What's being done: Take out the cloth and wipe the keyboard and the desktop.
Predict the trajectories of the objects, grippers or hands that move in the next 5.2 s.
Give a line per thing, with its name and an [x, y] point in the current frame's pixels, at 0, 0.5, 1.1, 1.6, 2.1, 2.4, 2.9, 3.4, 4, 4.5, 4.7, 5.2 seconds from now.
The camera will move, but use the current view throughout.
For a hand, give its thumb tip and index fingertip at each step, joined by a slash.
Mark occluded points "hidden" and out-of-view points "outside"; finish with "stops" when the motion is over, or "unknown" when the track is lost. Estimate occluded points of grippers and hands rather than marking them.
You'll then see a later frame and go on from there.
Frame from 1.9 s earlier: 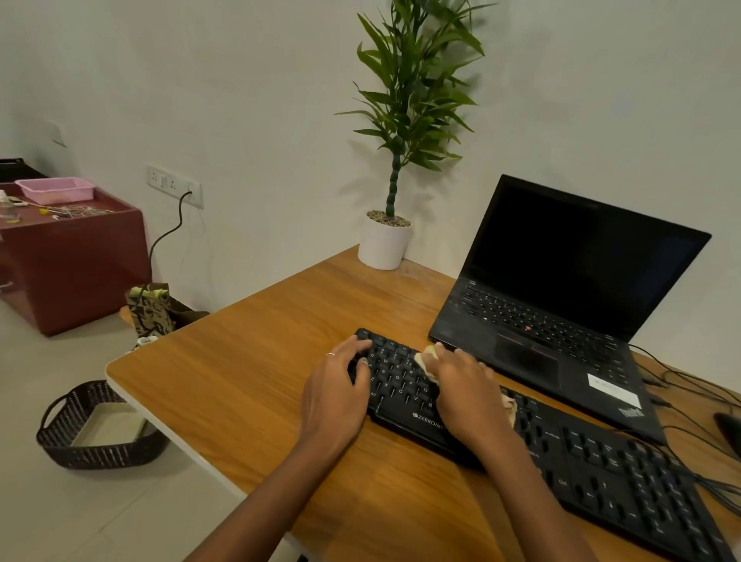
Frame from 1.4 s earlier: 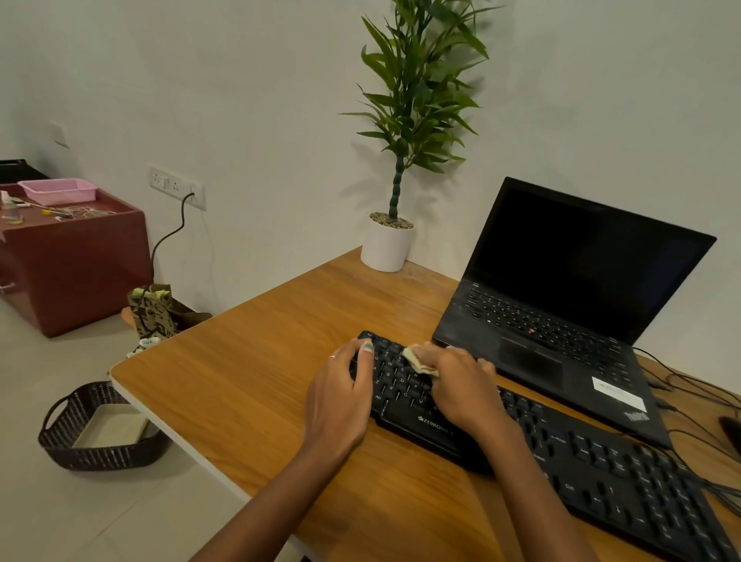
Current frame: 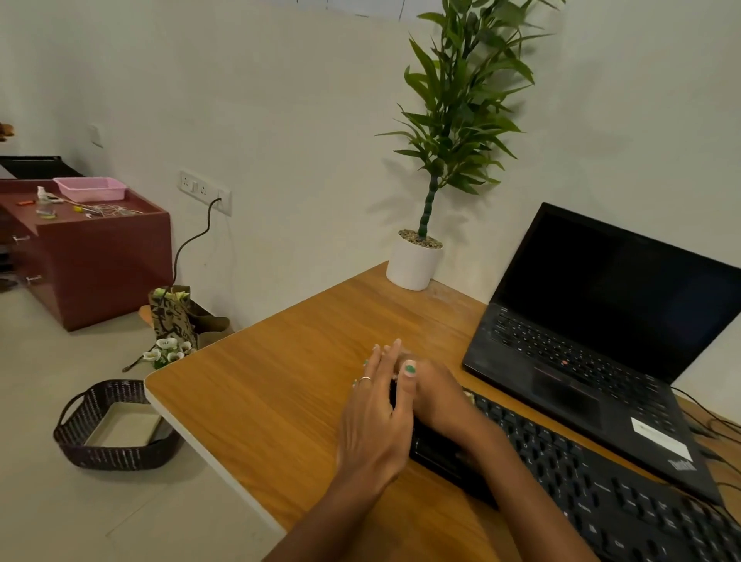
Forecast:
beige cleaning cloth: [468, 396] [470, 422] [481, 452] [460, 425] [469, 392] [419, 364] [462, 381] [479, 386] [521, 407] [596, 463] [539, 442] [416, 359]
left hand: [410, 369]/[403, 333] [392, 364]/[385, 320] [366, 358]/[372, 318] [424, 379]/[406, 334] [505, 509]/[484, 409] [500, 503]/[483, 410] [503, 504]/[486, 410] stops
right hand: [394, 378]/[375, 364] [401, 408]/[359, 372] [403, 422]/[370, 376] [491, 440]/[452, 390] [490, 403]/[452, 377] [439, 368]/[398, 359] [464, 378]/[432, 375] [485, 385]/[450, 383] [523, 407]/[493, 404] [553, 422]/[516, 415] [508, 401]/[469, 383] [427, 362]/[399, 351]

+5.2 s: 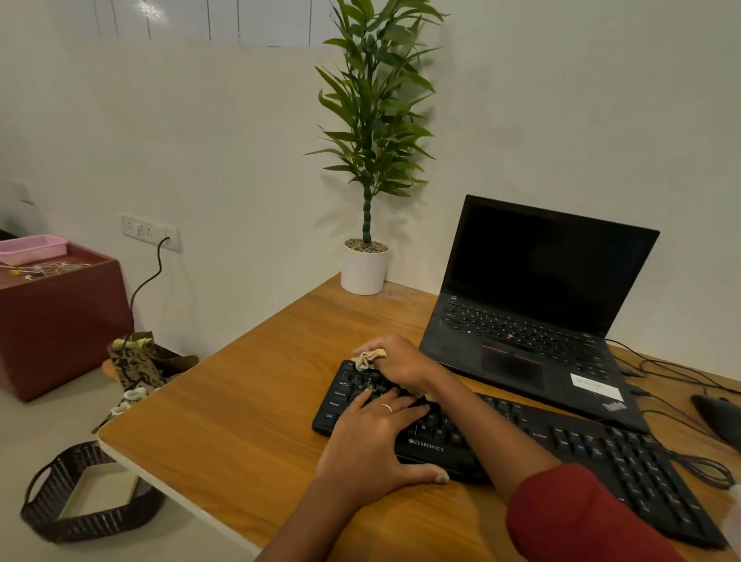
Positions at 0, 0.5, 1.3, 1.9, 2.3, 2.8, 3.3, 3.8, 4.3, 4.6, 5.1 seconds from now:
beige cleaning cloth: [370, 359] [485, 386] [574, 414] [637, 434] [620, 456] [688, 486] [691, 533] [673, 549] [668, 557] [619, 536] [636, 549]
left hand: [455, 473]/[434, 393] [452, 474]/[433, 392] [474, 475]/[456, 412] [530, 493]/[514, 412] [517, 486]/[503, 409] [497, 475]/[480, 400] stops
right hand: [381, 360]/[354, 355] [481, 387]/[456, 389] [567, 410]/[545, 407] [637, 431]/[608, 432] [565, 413]/[538, 409] [641, 446]/[626, 437] [637, 462]/[628, 449] [651, 469]/[629, 442] [645, 483]/[634, 438] [605, 492]/[668, 443] [578, 500]/[638, 467]

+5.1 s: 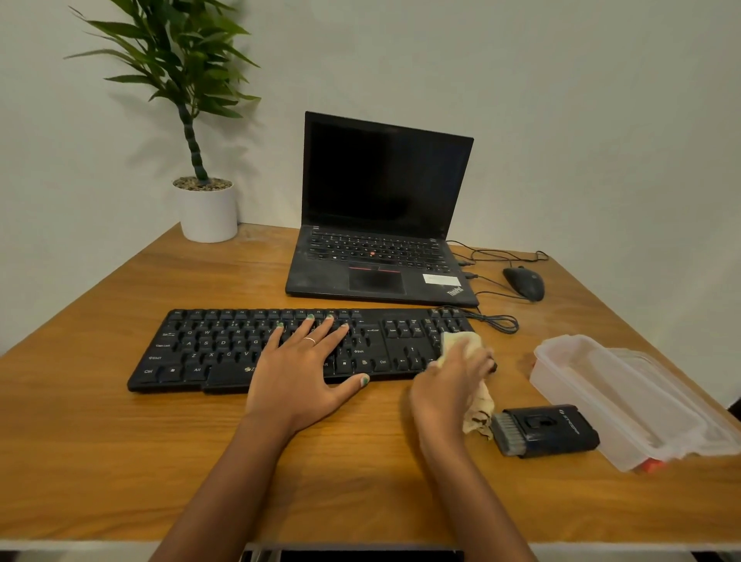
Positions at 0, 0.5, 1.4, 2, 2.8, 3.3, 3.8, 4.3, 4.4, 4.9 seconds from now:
beige cleaning cloth: [474, 388] [458, 408] [445, 378] [460, 421] [410, 414] [400, 414] [377, 402] [362, 385] [351, 387] [309, 375]
left hand: [369, 374]/[350, 317] [369, 374]/[348, 317] [354, 363]/[338, 320] [272, 344]/[249, 313] [269, 345]/[252, 314] [270, 345]/[253, 313] [269, 345]/[252, 313] [267, 345]/[253, 313] [264, 343]/[252, 313] [191, 332]/[177, 311]
right hand: [435, 369]/[471, 330] [400, 399]/[419, 347] [418, 402]/[428, 364] [375, 391]/[394, 360] [312, 407]/[328, 374] [288, 416]/[309, 378] [275, 416]/[288, 414] [268, 402]/[288, 412] [249, 404]/[274, 413] [258, 418]/[279, 394]

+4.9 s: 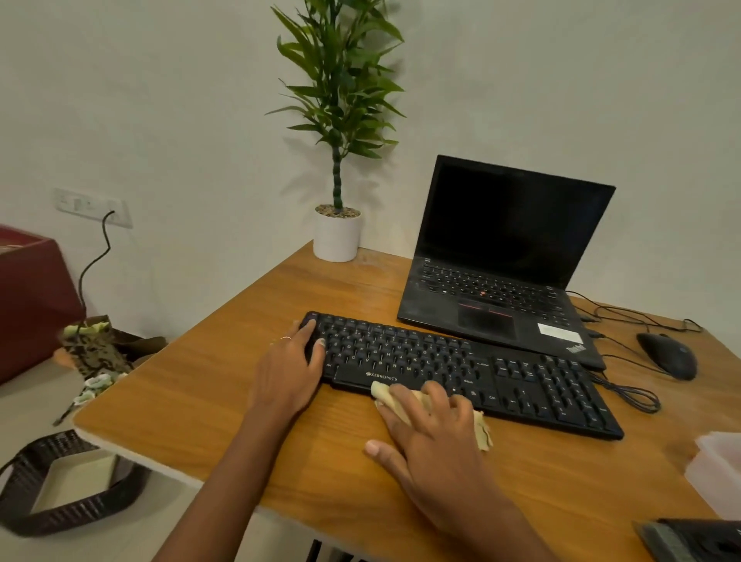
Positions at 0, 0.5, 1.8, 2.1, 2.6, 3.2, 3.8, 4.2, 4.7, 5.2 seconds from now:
beige cleaning cloth: [419, 403] [391, 392] [317, 311] [283, 349] [298, 324] [297, 327] [331, 313] [399, 318] [495, 360] [603, 517]
left hand: [320, 339]/[310, 318] [306, 323]/[307, 320] [387, 374]/[380, 352] [381, 374]/[370, 358] [386, 372]/[377, 343] [388, 373]/[377, 343] [398, 380]/[392, 347] [396, 378]/[396, 347] [476, 352]/[466, 322] [516, 379]/[517, 374]
right hand: [372, 432]/[386, 413] [345, 425]/[359, 403] [323, 311]/[306, 282] [291, 338]/[272, 336] [308, 316]/[292, 320] [305, 320]/[292, 327] [350, 316]/[325, 308] [405, 286]/[393, 268] [504, 335]/[497, 314] [604, 468]/[617, 442]

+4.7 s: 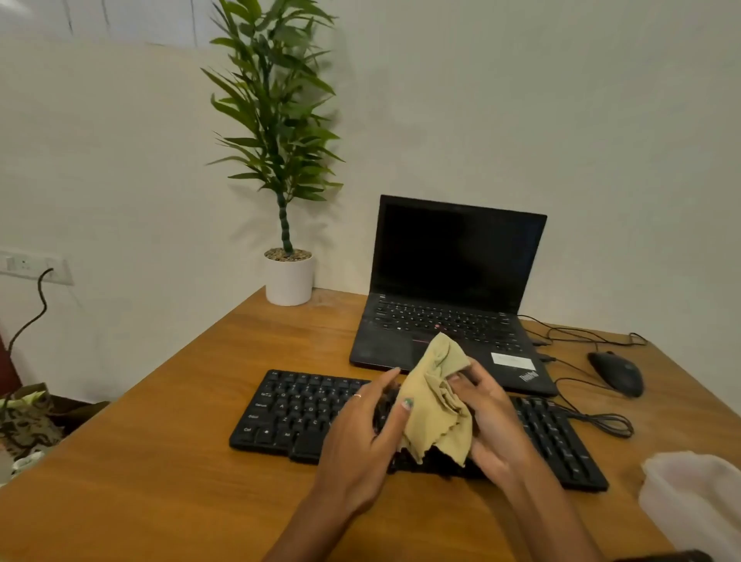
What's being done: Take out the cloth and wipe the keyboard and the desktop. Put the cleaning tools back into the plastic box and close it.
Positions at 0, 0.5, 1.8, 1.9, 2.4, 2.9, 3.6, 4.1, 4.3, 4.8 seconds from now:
beige cleaning cloth: [437, 403] outside outside outside outside outside outside [595, 502] [582, 488] [573, 464]
black external keyboard: [411, 429] [411, 429] [445, 413] [447, 413] [439, 411] stops
left hand: [411, 399]/[407, 365] [459, 422]/[464, 414] [423, 491]/[387, 406] [423, 486]/[388, 403] [423, 469]/[394, 399] [462, 502]/[457, 466] [542, 495]/[530, 511] [517, 455]/[519, 458] [507, 426]/[507, 426] [523, 404]/[547, 416]
right hand: [445, 374]/[438, 353] [547, 515]/[554, 485] [451, 478]/[471, 422] [451, 474]/[472, 422] [475, 464]/[481, 416] [567, 474]/[552, 461] [573, 479]/[569, 493] [596, 393]/[597, 398] [607, 384]/[611, 390] [562, 412]/[559, 406]

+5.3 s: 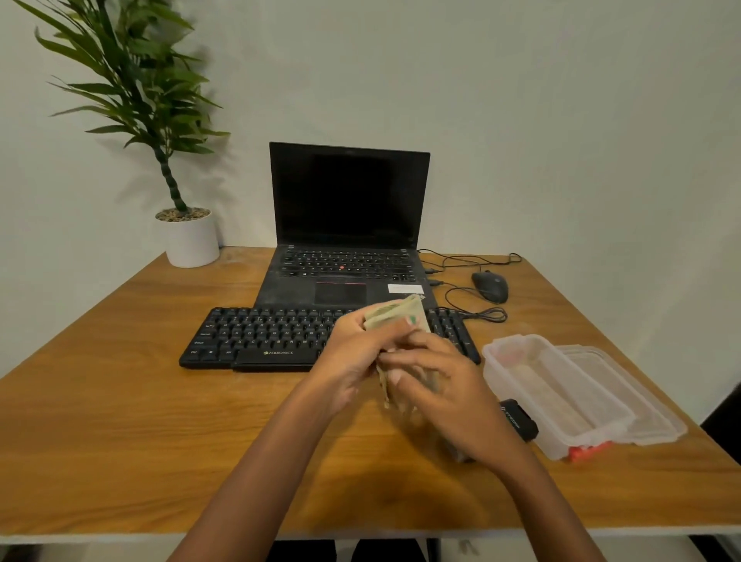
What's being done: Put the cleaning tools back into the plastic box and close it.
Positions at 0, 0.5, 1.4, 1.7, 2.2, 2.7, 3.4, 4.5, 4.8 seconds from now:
beige cleaning cloth: [399, 330] [448, 336] [556, 376] [555, 386] [556, 379] [540, 376] stops
black cleaning brush with grey bristles: [515, 422] [515, 422] [515, 422] [515, 422] [515, 422] [515, 422] [454, 407] [418, 388] [417, 390]
left hand: [415, 321]/[412, 313] [446, 296]/[444, 283] [523, 349]/[528, 332] [528, 346]/[534, 328] [513, 370]/[511, 381] [517, 347]/[540, 349] [413, 379]/[427, 367] [410, 385]/[420, 367] [414, 380]/[423, 367]
right hand: [392, 369]/[376, 349] [452, 351]/[449, 329] [573, 385]/[575, 361] [576, 391]/[572, 360] [548, 415]/[531, 400] [539, 379]/[516, 353] [437, 431]/[441, 377] [419, 374]/[405, 367] [417, 382]/[408, 365]

